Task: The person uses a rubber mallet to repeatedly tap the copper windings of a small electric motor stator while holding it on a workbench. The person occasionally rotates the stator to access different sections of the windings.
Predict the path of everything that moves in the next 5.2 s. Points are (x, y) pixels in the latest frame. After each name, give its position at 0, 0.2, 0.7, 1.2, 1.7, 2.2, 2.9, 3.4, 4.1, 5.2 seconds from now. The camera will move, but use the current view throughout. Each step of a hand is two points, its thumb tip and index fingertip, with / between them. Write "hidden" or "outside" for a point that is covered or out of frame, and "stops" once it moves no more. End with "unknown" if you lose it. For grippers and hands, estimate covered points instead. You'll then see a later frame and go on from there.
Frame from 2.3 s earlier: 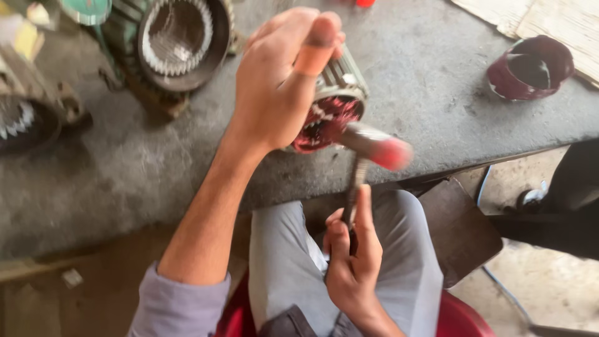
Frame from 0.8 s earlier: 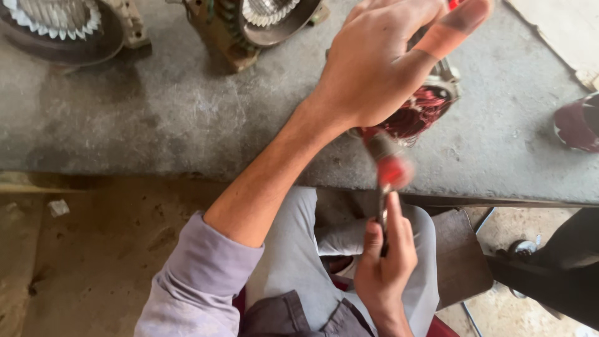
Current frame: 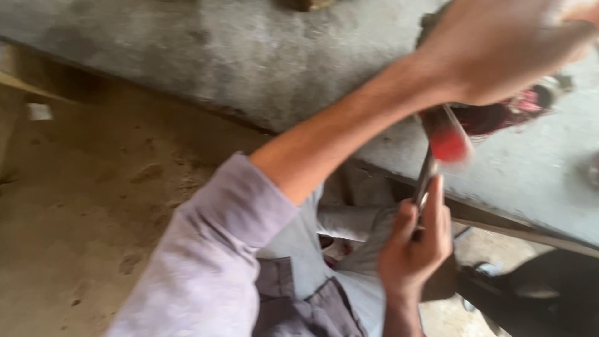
red-tipped mallet: (431, 164) (483, 178) (449, 170) (487, 186) (490, 175) (486, 207) (522, 206) (500, 176) (521, 192) (507, 186)
small finned motor stator with copper windings: (487, 75) (469, 72) (489, 66) (495, 69) (501, 68) (498, 65) (494, 62) (497, 52) (489, 57) (489, 72)
left hand: outside/(533, 60) outside/(522, 45) outside/(539, 42) outside/(547, 49) outside/(555, 59) outside/(564, 61) outside/(576, 59) outside outside/(560, 45) (595, 47)/outside
right hand: (418, 206)/(450, 186) (436, 218)/(477, 198) (431, 220)/(471, 197) (443, 222)/(486, 200) (460, 224)/(501, 202) (491, 237)/(504, 220) (511, 224)/(532, 203) (501, 214)/(525, 189) (493, 228)/(527, 200) (462, 226)/(506, 204)

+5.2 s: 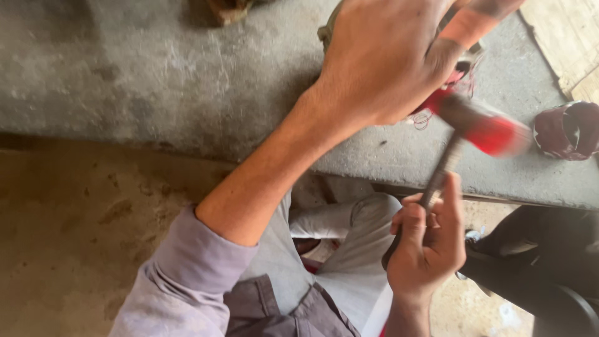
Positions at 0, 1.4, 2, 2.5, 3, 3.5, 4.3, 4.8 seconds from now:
red-tipped mallet: (447, 159) (419, 157) (423, 169) (437, 210) (437, 222) (435, 228) (410, 227) (426, 228)
small finned motor stator with copper windings: (402, 56) (401, 55) (397, 55) (402, 69) (380, 66) (420, 105) (416, 104) (411, 99)
left hand: (483, 20)/outside (494, 15)/(468, 21) (508, 15)/(461, 20) (533, 41)/(452, 47) (511, 53)/(487, 42) (574, 143)/(514, 126) (555, 153)/(453, 135) (572, 149)/(460, 130)
right hand: (416, 205)/(450, 177) (407, 196)/(429, 164) (410, 217)/(433, 184) (420, 251)/(441, 220) (420, 262)/(440, 232) (413, 268)/(437, 238) (400, 264)/(423, 239) (406, 254)/(429, 230)

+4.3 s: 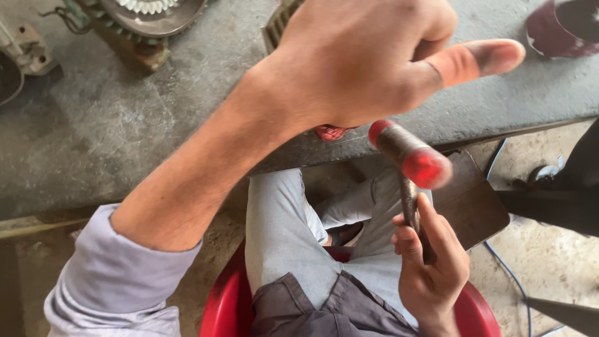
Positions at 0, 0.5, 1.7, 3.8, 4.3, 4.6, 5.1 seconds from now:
red-tipped mallet: (409, 189) (420, 187) (377, 166) (374, 178) (371, 188) (377, 188) (410, 136)
small finned motor stator with copper windings: (328, 66) (327, 61) (326, 64) (322, 71) (321, 61) (321, 52) (338, 38)
left hand: (498, 61)/(386, 82) (516, 49)/(393, 74) (501, 46)/(413, 69) (486, 45)/(427, 63) (500, 27)/(428, 54) (509, 16)/(409, 53) outside/(426, 39)
right hand: (407, 231)/(426, 199) (410, 219)/(429, 188) (362, 213)/(386, 178) (348, 215)/(373, 179) (370, 231)/(386, 198) (409, 207)/(403, 192) (466, 177)/(445, 149)

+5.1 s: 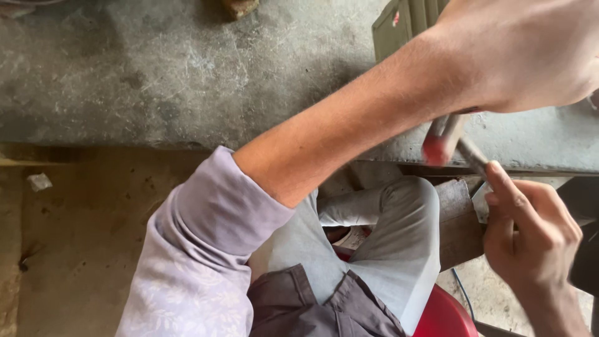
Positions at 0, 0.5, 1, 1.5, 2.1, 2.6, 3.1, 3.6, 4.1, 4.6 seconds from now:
red-tipped mallet: (473, 157) (522, 176) (436, 164) (447, 171) (559, 145) (553, 134) stops
small finned motor stator with copper windings: (435, 47) (433, 43) (425, 46) (420, 55) (428, 51) (433, 41) (437, 39) (437, 40) (440, 47) (414, 39)
left hand: outside/(530, 71) outside/(535, 67) outside/(537, 68) outside/(540, 71) outside/(534, 69) outside/(511, 64) outside/(500, 76) outside/(501, 77) outside/(504, 79) (543, 88)/(466, 81)
right hand: (504, 207)/(496, 177) (513, 215)/(534, 181) (438, 208)/(459, 178) (426, 209)/(447, 176) (552, 186)/outside (468, 138)/(488, 129) (413, 130)/(429, 115) (415, 127)/(430, 115) (433, 134)/(442, 114) (415, 138)/(432, 119)

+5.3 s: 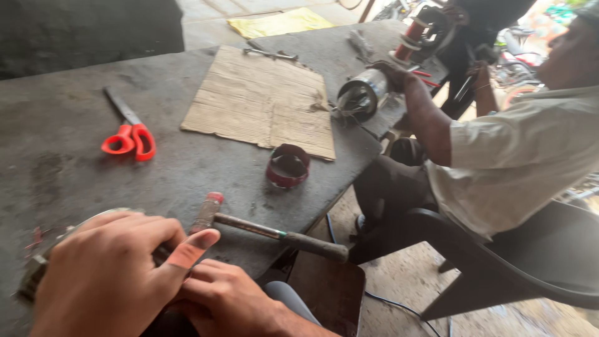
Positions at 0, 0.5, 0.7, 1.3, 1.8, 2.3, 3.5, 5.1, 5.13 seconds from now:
red-tipped mallet: (259, 230) (259, 230) (259, 230) (271, 226) (292, 261) (259, 275) (245, 275) (218, 297) (221, 296)
small finned motor stator with copper windings: (94, 267) (124, 266) (133, 247) (135, 242) (151, 243) (158, 232) (162, 238) stops
left hand: (204, 237)/(167, 258) (226, 230)/(186, 248) (225, 220)/(179, 248) (235, 237)/(176, 253) (196, 198)/(159, 227) (188, 167)/(169, 198) (174, 175)/(168, 184) (175, 180)/(168, 200) (176, 179)/(170, 199)
right hand: (182, 313)/(174, 299) (172, 304)/(165, 292) (187, 290)/(186, 282) (284, 246)/(289, 221) (301, 307)/(294, 312) (271, 292)/(276, 279) (259, 308)/(260, 300) outside outside

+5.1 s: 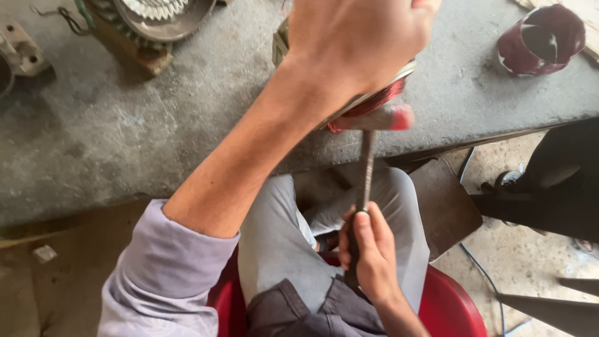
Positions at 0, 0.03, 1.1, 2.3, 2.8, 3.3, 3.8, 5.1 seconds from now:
red-tipped mallet: (368, 154) (370, 154) (477, 194) (416, 206) (403, 202) (394, 199) (442, 188) (430, 193)
small finned motor stator with copper windings: (344, 67) (345, 66) (336, 57) (250, 84) (270, 63) (289, 43) (362, 23) (389, 9)
left hand: outside/(407, 10) outside/(410, 9) (327, 134)/(275, 7) unknown
right hand: (368, 215)/(353, 219) (371, 215)/(356, 219) (460, 234)/(436, 233) (406, 247)/(390, 248) unknown

